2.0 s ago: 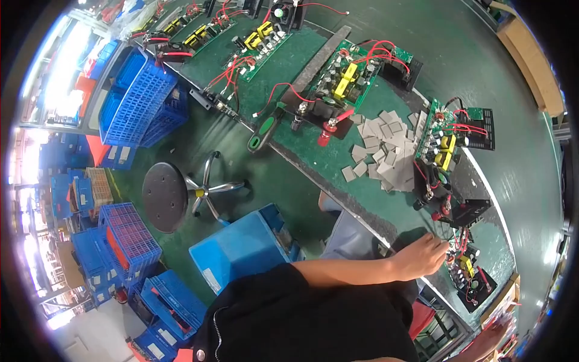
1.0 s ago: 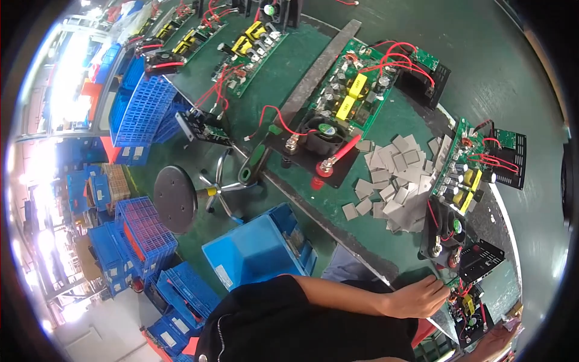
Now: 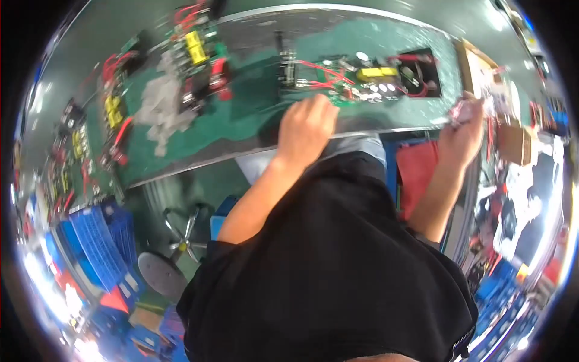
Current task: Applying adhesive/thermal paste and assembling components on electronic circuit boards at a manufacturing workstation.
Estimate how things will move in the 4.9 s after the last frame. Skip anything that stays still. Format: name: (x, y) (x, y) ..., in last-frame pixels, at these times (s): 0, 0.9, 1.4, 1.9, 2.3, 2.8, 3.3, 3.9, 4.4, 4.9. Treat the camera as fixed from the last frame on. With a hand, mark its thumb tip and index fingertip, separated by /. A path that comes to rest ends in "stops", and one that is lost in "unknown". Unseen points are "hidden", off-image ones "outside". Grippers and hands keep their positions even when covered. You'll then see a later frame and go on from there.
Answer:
white and red adhesive tube: (461, 112) (442, 118) (433, 117) (429, 116) (430, 116) (440, 121) (486, 107) (419, 58) (414, 59) (410, 61)
left hand: (336, 113)/(330, 113) (365, 113)/(365, 112) (361, 111)/(356, 109) (362, 112)/(357, 111) (362, 112)/(357, 112) (362, 110)/(361, 110) (371, 106)/(385, 93) (380, 118)/(393, 107) (379, 123)/(390, 109) (376, 124)/(389, 112)
right hand: (479, 101)/(468, 93) (438, 114)/(435, 108) (420, 115)/(424, 107) (414, 110)/(419, 107) (413, 110)/(419, 107) (428, 112)/(435, 109) (487, 109)/(485, 93) (409, 68)/(407, 58) (405, 69)/(404, 58) (400, 70)/(398, 60)

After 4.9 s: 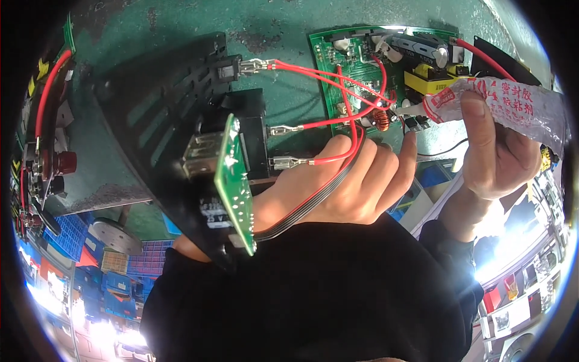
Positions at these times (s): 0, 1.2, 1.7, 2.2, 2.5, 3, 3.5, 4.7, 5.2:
white and red adhesive tube: (496, 103) (359, 28) (311, 26) (551, 91) (542, 109) (550, 206) (530, 225) (522, 203) (544, 144)
left hand: (372, 149)/(401, 137) (373, 144)/(402, 131) (367, 143)/(387, 124) (381, 182)/(402, 176) unknown
right hand: (465, 97)/(476, 81) (459, 111)/(472, 79) (334, 47)/(378, 10) unknown

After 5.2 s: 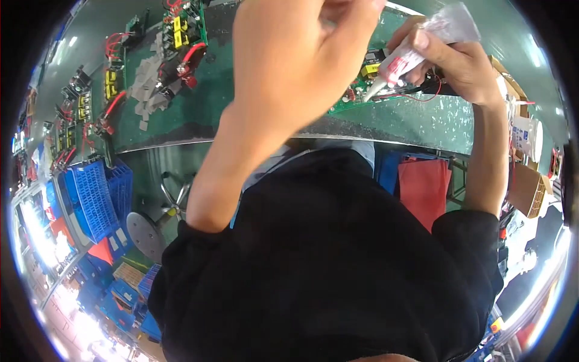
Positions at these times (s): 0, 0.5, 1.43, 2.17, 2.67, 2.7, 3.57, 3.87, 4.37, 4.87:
white and red adhesive tube: (423, 43) (418, 59) (419, 69) (422, 69) (419, 68) (419, 68) (419, 64) (415, 63) (424, 64) (423, 65)
left hand: (388, 16)/(377, 14) (381, 133)/(402, 118) (376, 131)/(383, 121) stops
right hand: (415, 40)/(402, 47) (404, 60)/(401, 58) (410, 65)/(405, 64) (415, 61)/(410, 57) (412, 57)/(408, 55) (412, 57)/(408, 56) (412, 53)/(409, 55) (408, 52)/(404, 54) (419, 52)/(416, 55) (420, 54)/(417, 53)

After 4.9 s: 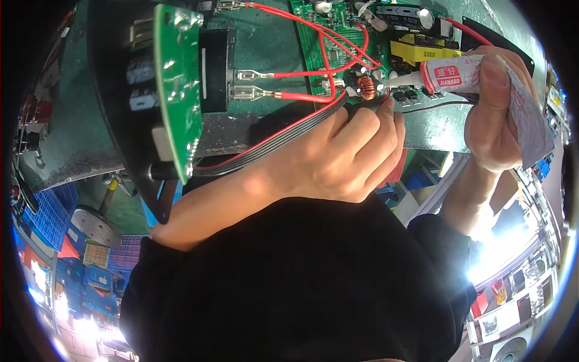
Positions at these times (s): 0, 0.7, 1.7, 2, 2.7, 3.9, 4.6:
white and red adhesive tube: (490, 77) (489, 80) (477, 115) (488, 117) (503, 112) (489, 90) (492, 97)
left hand: (378, 123)/(387, 115) (378, 124)/(387, 117) (374, 124)/(386, 112) (384, 126)/(398, 112) unknown
right hand: (496, 63)/(486, 50) (498, 68)/(485, 53) (455, 116)/(469, 83) (447, 125)/(474, 97) (470, 121)/(489, 101) (464, 79)/(459, 67) (469, 77)/(460, 75)

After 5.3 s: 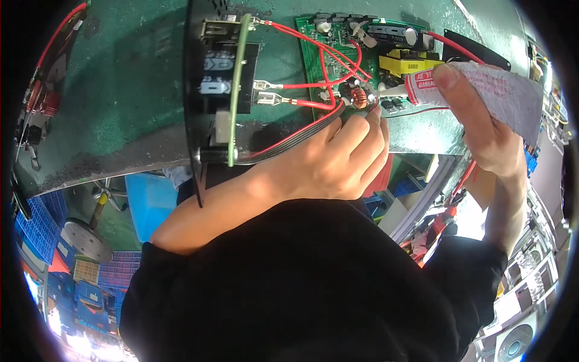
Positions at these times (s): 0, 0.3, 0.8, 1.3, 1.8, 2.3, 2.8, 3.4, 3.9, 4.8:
white and red adhesive tube: (470, 89) (474, 101) (476, 101) (479, 109) (480, 110) (485, 114) (467, 156) (462, 158) (476, 188) (473, 175)
left hand: (363, 132)/(374, 120) (366, 134)/(376, 123) (363, 135)/(373, 123) (364, 136)/(375, 124) (364, 139)/(373, 126) (366, 135)/(377, 123) (382, 178)/(396, 153) (477, 174)/(472, 152) (499, 182)/(478, 167) (501, 173)/(480, 153)
right hand: (443, 82)/(436, 68) (449, 99)/(439, 79) (440, 99)/(440, 87) (436, 96)/(438, 88) (448, 86)/(429, 91) (451, 106)/(443, 77) (465, 140)/(439, 140) (458, 166)/(450, 127) (477, 199)/(473, 171) (477, 171)/(465, 172)

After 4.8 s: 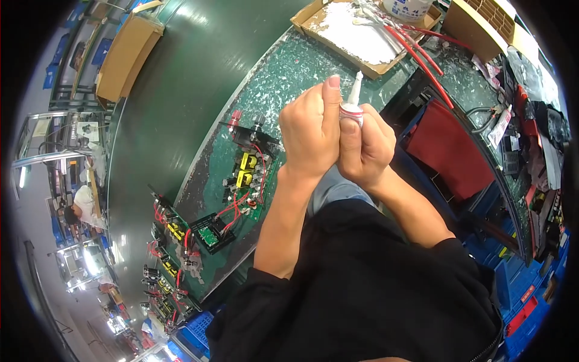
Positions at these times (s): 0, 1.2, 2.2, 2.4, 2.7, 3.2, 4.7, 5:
white and red adhesive tube: (351, 118) (329, 86) (315, 92) (318, 78) (310, 116) (307, 113) (368, 95) (376, 94)
left hand: (336, 78)/(336, 98) (292, 70)/(321, 80) (332, 101)/(325, 79) (331, 84)/(324, 82) (310, 81)/(320, 93) (285, 77)/(310, 96) (359, 83)/(355, 100) (360, 75)/(360, 99)
right hand: (343, 114)/(349, 128) (331, 68)/(307, 102) (289, 111)/(298, 118) (292, 77)/(292, 94) (317, 105)/(302, 116) (318, 144)/(314, 157) (368, 122)/(374, 130) (374, 125)/(377, 135)

